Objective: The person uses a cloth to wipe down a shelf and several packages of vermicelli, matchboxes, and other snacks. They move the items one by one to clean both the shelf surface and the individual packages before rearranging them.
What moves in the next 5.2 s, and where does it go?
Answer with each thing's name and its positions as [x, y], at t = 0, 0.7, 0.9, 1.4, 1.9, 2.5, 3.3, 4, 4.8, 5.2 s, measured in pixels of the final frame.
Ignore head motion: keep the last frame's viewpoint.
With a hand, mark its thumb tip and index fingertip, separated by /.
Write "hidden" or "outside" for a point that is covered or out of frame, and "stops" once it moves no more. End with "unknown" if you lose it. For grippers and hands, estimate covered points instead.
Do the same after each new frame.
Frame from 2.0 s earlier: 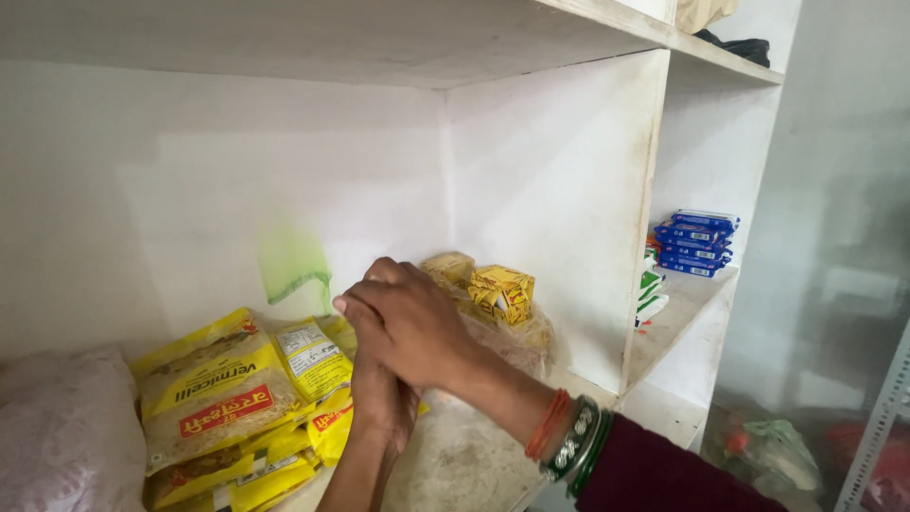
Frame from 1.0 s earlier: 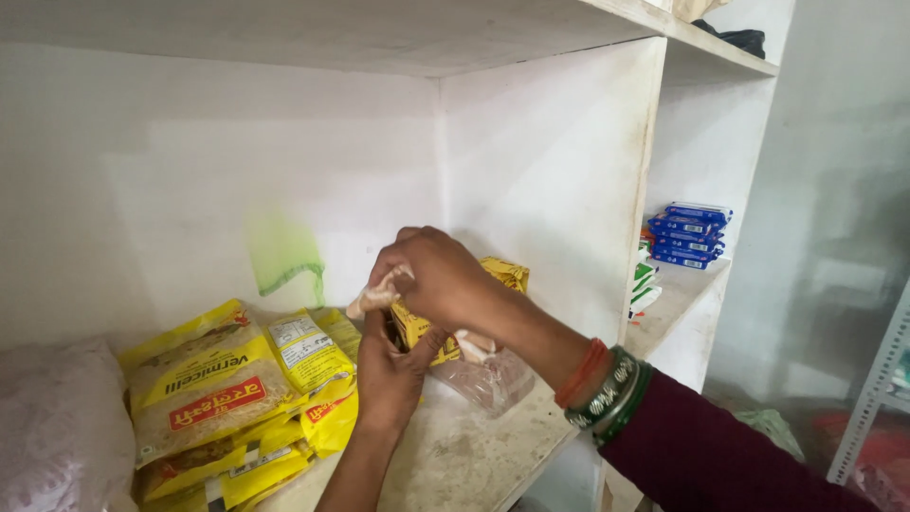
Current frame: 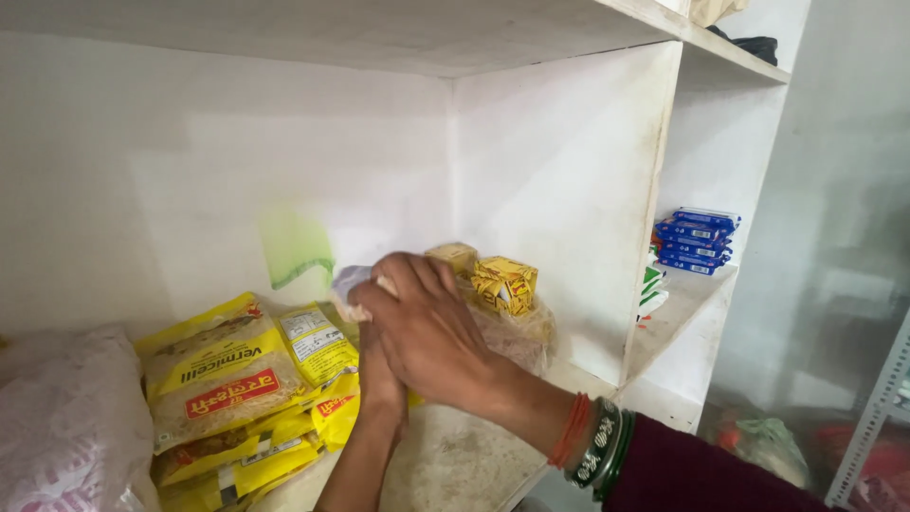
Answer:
patterned cleaning cloth: [358, 290] [429, 252] [428, 249] [451, 381] [445, 408] [337, 394] [183, 413] [189, 408] [203, 408] [283, 378]
yellow matchbox pack: [419, 325] [410, 311] [398, 296] [406, 317] [424, 287] [150, 180] outside outside outside outside
left hand: [376, 300]/[405, 291] [371, 286]/[418, 277] [385, 295]/[419, 279] [367, 301]/[398, 293] [440, 304]/[385, 273] [176, 261]/[117, 142] outside outside outside [179, 269]/[233, 196]
right hand: [386, 325]/[358, 302] [421, 292]/[421, 260] [382, 295]/[385, 259] [419, 270]/[403, 279] [483, 309]/[450, 303] [370, 362]/[355, 354] [212, 377]/[211, 362] [219, 380]/[215, 365] [229, 370]/[224, 356] [297, 340]/[284, 336]

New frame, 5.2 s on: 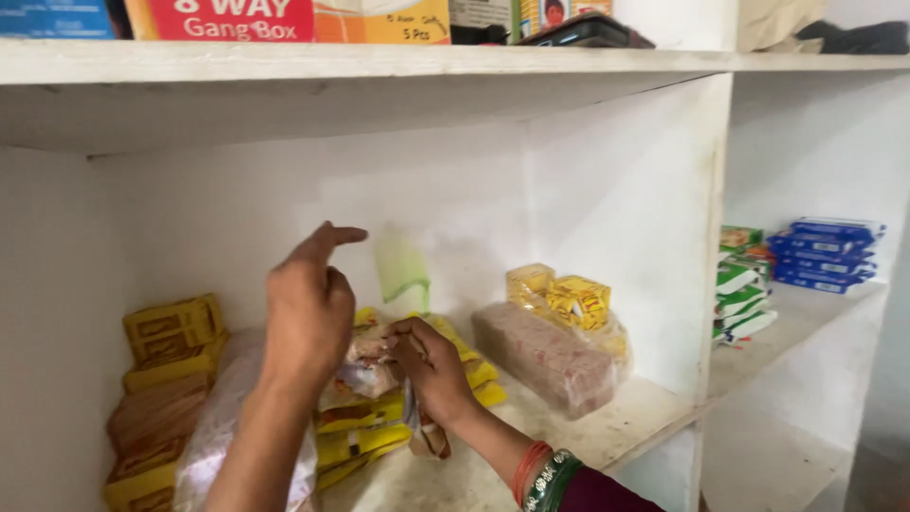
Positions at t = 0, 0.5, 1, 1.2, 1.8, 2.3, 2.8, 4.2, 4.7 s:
patterned cleaning cloth: [384, 370] [587, 277] [535, 259] [521, 264] [549, 266] [607, 315] [599, 320] [585, 318] [548, 335]
torn yellow matchbox pack: [577, 302] [577, 302] [577, 302] [577, 302] [577, 302] [566, 313] [560, 317] [559, 314] [507, 332]
left hand: [321, 288]/[353, 241] [481, 330]/[500, 303] [481, 334]/[496, 307] [478, 333]/[493, 308] [473, 332]/[484, 308] [473, 336]/[485, 313] [472, 337]/[483, 315] [480, 339]/[488, 318] [509, 324]/[488, 298]
right hand: [394, 342]/[386, 339] [609, 251]/[601, 245] [534, 252]/[536, 247] [512, 271]/[526, 264] [537, 267]/[523, 256] [573, 347]/[530, 299] [601, 341]/[528, 308] [579, 331]/[541, 321] [526, 340]/[492, 314]

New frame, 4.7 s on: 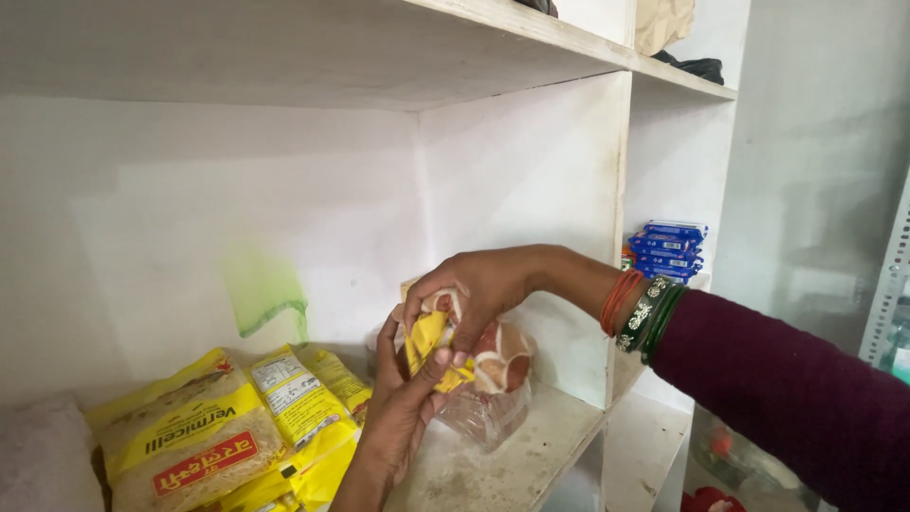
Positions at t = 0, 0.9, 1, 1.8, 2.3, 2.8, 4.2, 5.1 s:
patterned cleaning cloth: [486, 348] [414, 372] [413, 348] [401, 340] [444, 334] [454, 306] [377, 490] [375, 498]
torn yellow matchbox pack: [437, 351] [399, 351] [406, 356] [384, 333] [426, 352] [415, 325] outside outside
left hand: [441, 341]/[403, 310] [400, 333]/[427, 342] [401, 340]/[420, 337] [366, 322]/[404, 324] [433, 351]/[413, 319] [428, 329]/[409, 311] outside outside
right hand: [462, 358]/[416, 331] [383, 306]/[388, 315] [393, 296]/[396, 309] [397, 283]/[387, 284] [404, 280]/[392, 292] [463, 249]/[444, 258] [365, 433]/[347, 437] [359, 439]/[344, 447]

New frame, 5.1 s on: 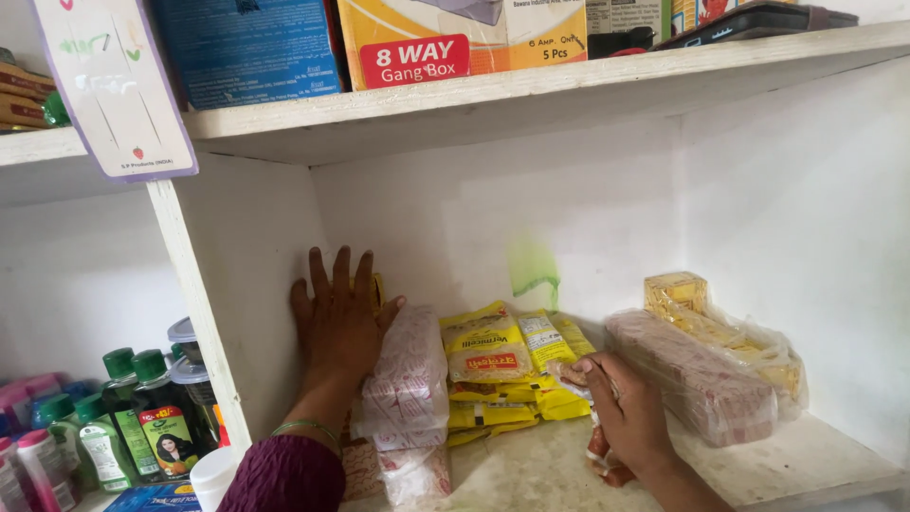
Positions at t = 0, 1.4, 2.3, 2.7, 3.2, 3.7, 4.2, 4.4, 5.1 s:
patterned cleaning cloth: [594, 412] [598, 412] [819, 392] [787, 344] [757, 356] [731, 305] [727, 301] [721, 306] [708, 424]
long pink plastic-wrapped package: [690, 374] [690, 374] [690, 374] [690, 374] [690, 374] [690, 374] [690, 374] [690, 374] [664, 387]
clear bag of yellow matchbox packs: [722, 337] [722, 337] [722, 337] [722, 337] [692, 300] [692, 306] [676, 303] [663, 294] [661, 290]
left hand: [399, 299]/[364, 253] [383, 301]/[394, 271] [651, 343]/[664, 300] [651, 341]/[667, 296] [649, 337]/[661, 300] [671, 345]/[677, 316] [674, 351]/[673, 344] [655, 350]/[665, 321] [625, 324]/[624, 287]
right hand: [588, 370]/[578, 374] [590, 366]/[579, 371] [826, 317]/[818, 314] [745, 285]/[738, 276] [706, 320]/[707, 312] [689, 265]/[693, 263] [691, 263]/[700, 260] [686, 277]/[692, 272] [662, 391]/[672, 355]

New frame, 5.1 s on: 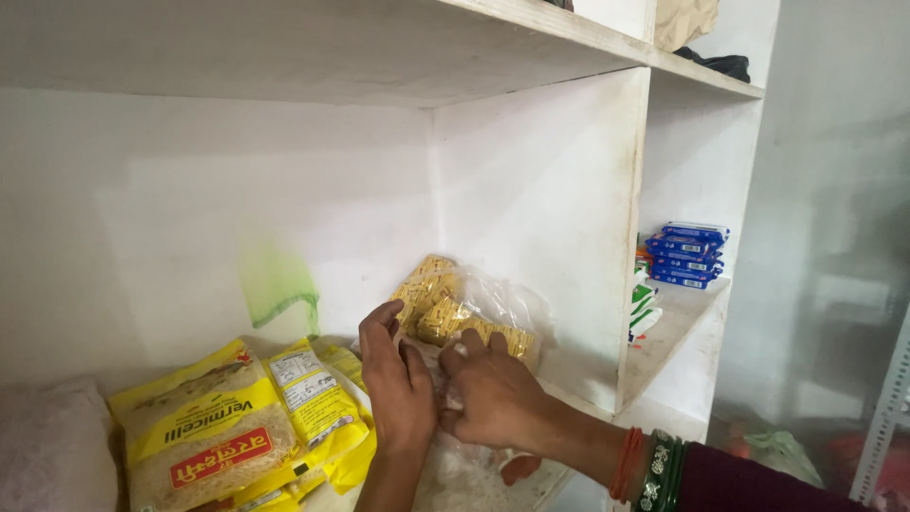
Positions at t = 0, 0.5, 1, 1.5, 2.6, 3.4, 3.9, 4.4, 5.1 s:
patterned cleaning cloth: [498, 444] [528, 382] [613, 330] [504, 416] [396, 333] [450, 407] [470, 318] [456, 430] [422, 363]
long pink plastic-wrapped package: [452, 415] [465, 377] [489, 307] [431, 327] [418, 313] [429, 333] [449, 348] [438, 323] [427, 325]
left hand: [404, 350]/[398, 303] [400, 320]/[376, 297] [392, 316]/[364, 303] [408, 323]/[450, 310] [371, 326]/[413, 308] [382, 327]/[439, 322] [395, 322]/[457, 319] [405, 379]/[432, 321] [376, 324]/[422, 307]
right hand: [451, 421]/[453, 371] [467, 350]/[467, 316] [540, 284]/[534, 268] [458, 345]/[464, 307] [386, 414]/[364, 355] [398, 397]/[387, 389] [418, 260]/[390, 248] [408, 401]/[372, 353] [416, 412]/[396, 340]

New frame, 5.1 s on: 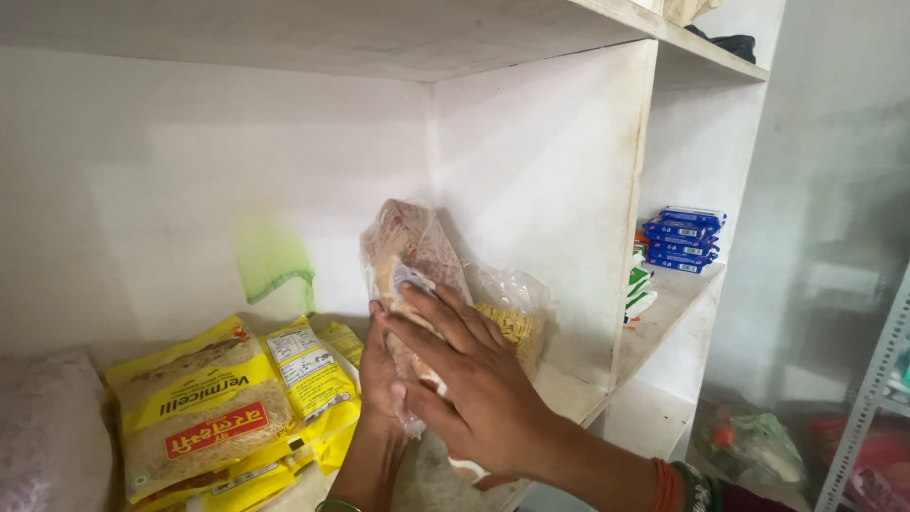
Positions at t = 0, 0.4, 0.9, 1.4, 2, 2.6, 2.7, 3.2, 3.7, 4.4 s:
patterned cleaning cloth: [419, 341] [451, 285] [479, 399] [451, 387] [457, 379] [443, 301] [447, 330] [459, 391] [464, 383] [428, 335]
long pink plastic-wrapped package: [422, 306] [446, 324] [425, 314] [405, 313] [396, 317] [431, 326] [421, 322] [414, 326] [411, 325] [406, 293]
left hand: [371, 303]/[419, 287] [391, 300]/[451, 292] [375, 303]/[415, 292] [388, 293]/[435, 279] [353, 298]/[418, 276] [373, 304]/[443, 294] [363, 301]/[426, 285] [374, 301]/[441, 279] [369, 302]/[421, 281] [349, 305]/[397, 281]
right hand: [414, 391]/[393, 318] [417, 208]/[409, 177] [442, 349]/[448, 282] [415, 318]/[410, 253] [413, 296]/[411, 240] [415, 219]/[405, 178] [419, 261]/[409, 212] [409, 322]/[382, 271] [425, 306]/[415, 255] [442, 414]/[406, 361]

